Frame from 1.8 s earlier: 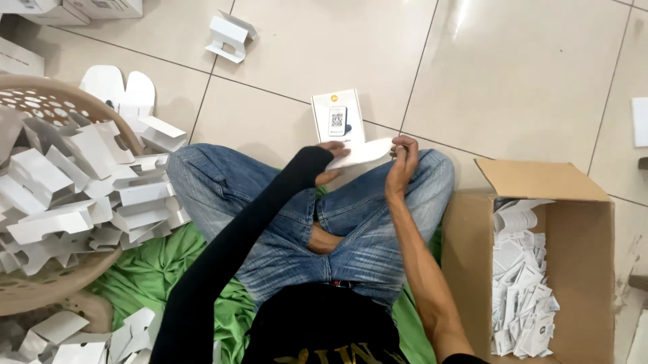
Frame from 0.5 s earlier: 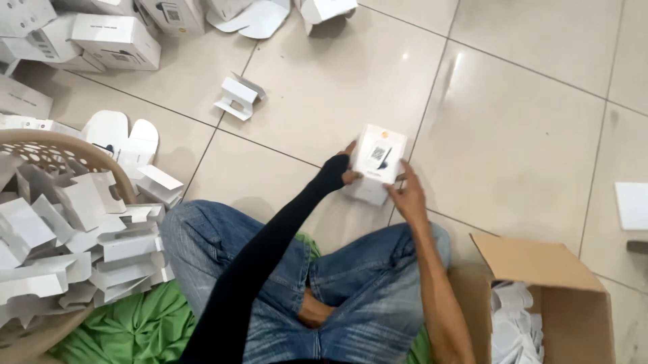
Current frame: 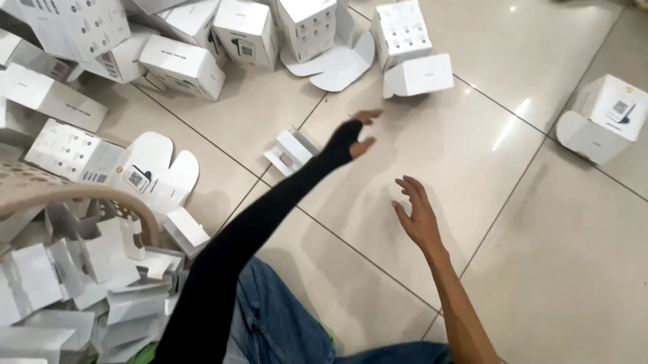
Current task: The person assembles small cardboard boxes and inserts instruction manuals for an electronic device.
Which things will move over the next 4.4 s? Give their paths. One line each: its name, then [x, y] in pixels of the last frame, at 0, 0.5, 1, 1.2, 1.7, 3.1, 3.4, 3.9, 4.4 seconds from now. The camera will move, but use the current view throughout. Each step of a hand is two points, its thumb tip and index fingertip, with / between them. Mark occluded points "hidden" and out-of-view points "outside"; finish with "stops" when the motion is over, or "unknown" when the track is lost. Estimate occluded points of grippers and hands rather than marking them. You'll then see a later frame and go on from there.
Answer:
white product box with QR picture: [405, 42] [399, 47] [400, 179] [377, 246] [370, 270] [374, 264] stops
left hand: [373, 142]/[380, 110] [396, 58]/[375, 32] [345, 183]/[369, 186] [323, 186]/[363, 200] [352, 256]/[355, 247] outside outside outside outside
right hand: [394, 201]/[398, 179] [401, 59]/[428, 39] [415, 212]/[435, 185] [429, 255]/[410, 234] [357, 314]/[359, 287] outside outside outside outside

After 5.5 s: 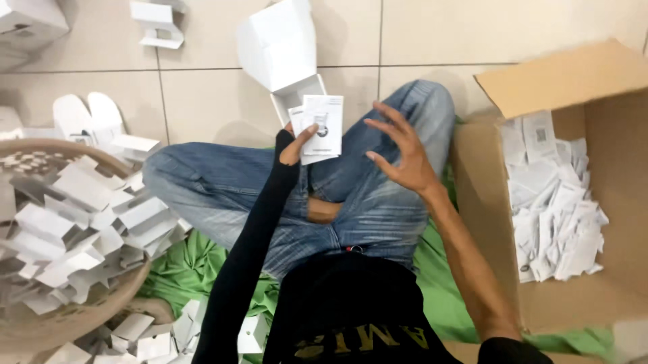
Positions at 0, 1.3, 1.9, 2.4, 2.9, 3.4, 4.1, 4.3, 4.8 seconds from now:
white product box with QR picture: [296, 96] [296, 96] [296, 96] [296, 96] [296, 96] [296, 96] [296, 96] [296, 96] [320, 79]
bunch of white instruction leaflets: [318, 128] [309, 139] [309, 139] hidden hidden hidden hidden hidden hidden
folded white cardboard insert: hidden [262, 110] [309, 104] [288, 119] [288, 119] [288, 119] hidden hidden hidden
white cardboard tray insert with notches: hidden hidden hidden hidden outside [190, 281] [304, 79] [299, 66] [312, 64]
left hand: [313, 128]/[317, 120] [241, 114]/[236, 91] [307, 112]/[306, 85] [183, 252]/[164, 242] outside [177, 331]/[110, 318] [288, 108]/[268, 61] [286, 97]/[267, 52] [298, 64]/[263, 40]
right hand: [370, 158]/[367, 123] [276, 124]/[270, 99] [315, 102]/[307, 82] [155, 206]/[137, 209] [192, 363]/outside [170, 269]/[162, 242] [334, 93]/[316, 40] [326, 77]/[306, 34] [319, 55]/[330, 3]

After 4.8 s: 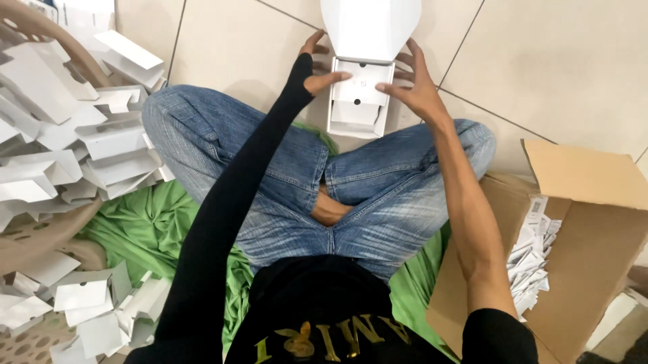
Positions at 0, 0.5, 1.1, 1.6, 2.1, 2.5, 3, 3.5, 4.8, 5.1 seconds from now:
white product box with QR picture: [359, 99] [357, 89] [348, 109] [344, 105] [345, 91] outside stops
white cardboard tray insert with notches: [360, 85] [351, 102] hidden hidden hidden hidden hidden hidden hidden hidden
left hand: [346, 77]/[318, 30] [336, 83]/[327, 41] [283, 92]/[281, 68] [327, 143]/[313, 106] [322, 128]/[315, 94] [376, 20]/outside outside outside outside outside
right hand: [377, 87]/[409, 37] [385, 85]/[386, 51] [412, 111]/[407, 92] [350, 148]/[370, 111] [360, 140]/[373, 107] [388, 30]/[395, 9] outside outside outside outside

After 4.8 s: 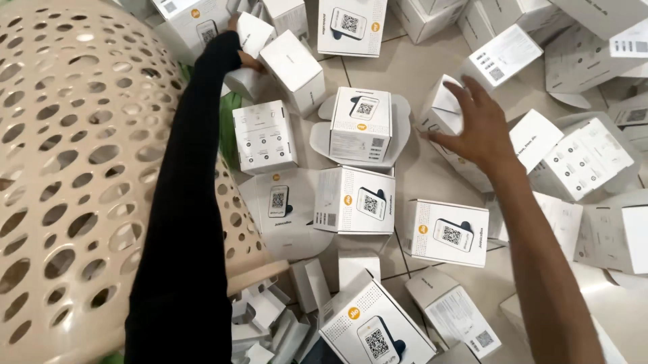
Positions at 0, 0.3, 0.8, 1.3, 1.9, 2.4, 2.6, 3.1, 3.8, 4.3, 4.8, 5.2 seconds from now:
white product box with QR picture: hidden hidden hidden hidden outside [569, 345] outside outside outside outside outside outside
white product box with slogan on side: [253, 45] [297, 77] [398, 227] stops
closed white product box: [294, 71] [339, 97] [385, 114] [385, 114] [336, 174] [425, 180] stops
white product box with QR picture: [373, 326] [373, 326] [373, 326] [373, 326] [373, 326] [373, 326] [373, 326] [358, 188] [353, 179] stops
white product box with QR picture: [356, 200] [368, 220] [428, 230] [428, 230] [402, 245] [501, 216] stops
white product box with QR picture: [449, 233] [449, 233] [449, 233] [449, 233] [497, 297] [576, 233] [576, 233] [576, 233] [576, 233] [576, 233] [576, 233] hidden
white product box with open flaps: [360, 123] [383, 137] [551, 154] [551, 154] [551, 154] [551, 154] [551, 154] [551, 154] [551, 154] [551, 154] hidden hidden
white product box with barcode label: [501, 59] [501, 59] [501, 59] [423, 42] [476, 139] [476, 139] [476, 139] [476, 139] [476, 139] [476, 139] [476, 139] hidden
white product box with loose rounded flap: hidden hidden hidden [313, 44] [295, 118] [421, 29] [514, 220] [526, 316] stops
left hand: [278, 45]/[268, 1] [301, 103]/[296, 48] unknown
right hand: [427, 138]/[450, 84] [417, 144]/[410, 108] [517, 129]/[520, 96] [405, 73]/[431, 14] [445, 316]/[460, 287] [530, 349]/outside outside outside outside outside outside outside

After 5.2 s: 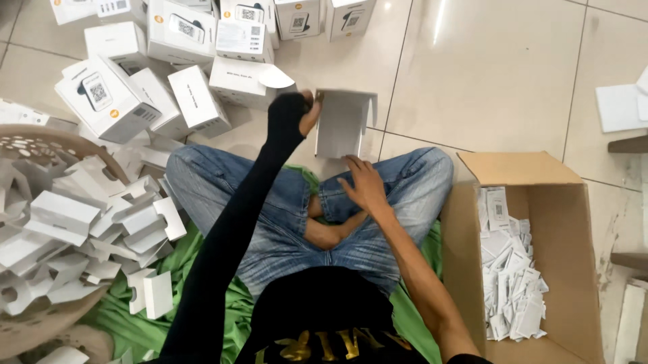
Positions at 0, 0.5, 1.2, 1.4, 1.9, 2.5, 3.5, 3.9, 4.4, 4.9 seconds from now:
white product box with QR picture: [342, 123] [364, 111] [364, 111] [364, 111] [364, 111] [364, 111] [364, 111] [364, 111] [365, 151] [331, 153]
bunch of white instruction leaflets: [495, 207] [495, 207] [499, 203] [491, 191] [461, 180] [501, 237] [457, 226] [390, 167] [367, 160] [348, 154]
left hand: [321, 106]/[312, 108] [402, 154]/[413, 117] [519, 216]/[529, 193] [504, 192]/[512, 182] [507, 196]/[514, 187] [540, 249]/[549, 247] [474, 210]/[477, 211] [400, 161]/[396, 146] [368, 150]/[364, 140] [282, 172]/[267, 146]
right hand: [341, 180]/[343, 158] [460, 200]/[467, 185] [543, 247]/[560, 232] [498, 251]/[519, 234] [548, 297]/[575, 289] [564, 297]/[576, 294] [566, 253]/[568, 248] [447, 170]/[453, 154] [380, 158]/[391, 134] [315, 142]/[314, 123]

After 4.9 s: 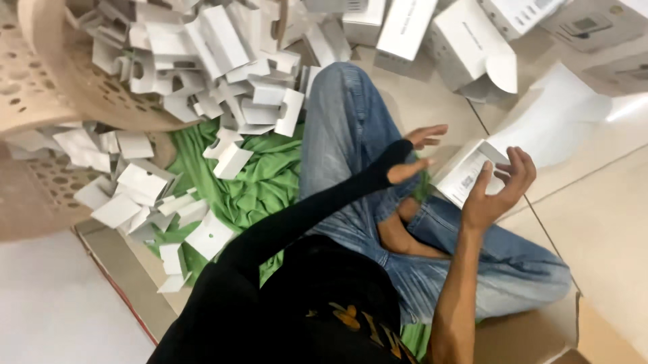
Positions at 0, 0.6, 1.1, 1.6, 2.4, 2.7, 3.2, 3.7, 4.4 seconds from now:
folded white cardboard insert: hidden [244, 102] [349, 188] [490, 174] [467, 168] stops
folded white cardboard piece: hidden hidden hidden hidden hidden hidden [169, 210] [170, 230] [187, 272]
left hand: [431, 162]/[442, 125] [230, 133]/[217, 106] [337, 182]/[343, 154] [494, 166]/[513, 152] [355, 180]/[363, 167] [150, 193]/[136, 176] [190, 244]/[191, 235] [180, 231]/[165, 203] [144, 220]/[138, 211]
right hand: [490, 166]/[515, 152] [266, 116]/[255, 106] [355, 219]/[357, 211] [520, 187]/[537, 174] [376, 126]/[367, 119] [190, 190]/[175, 183] [209, 226]/[185, 190] [204, 231]/[173, 201] [227, 214]/[209, 199]

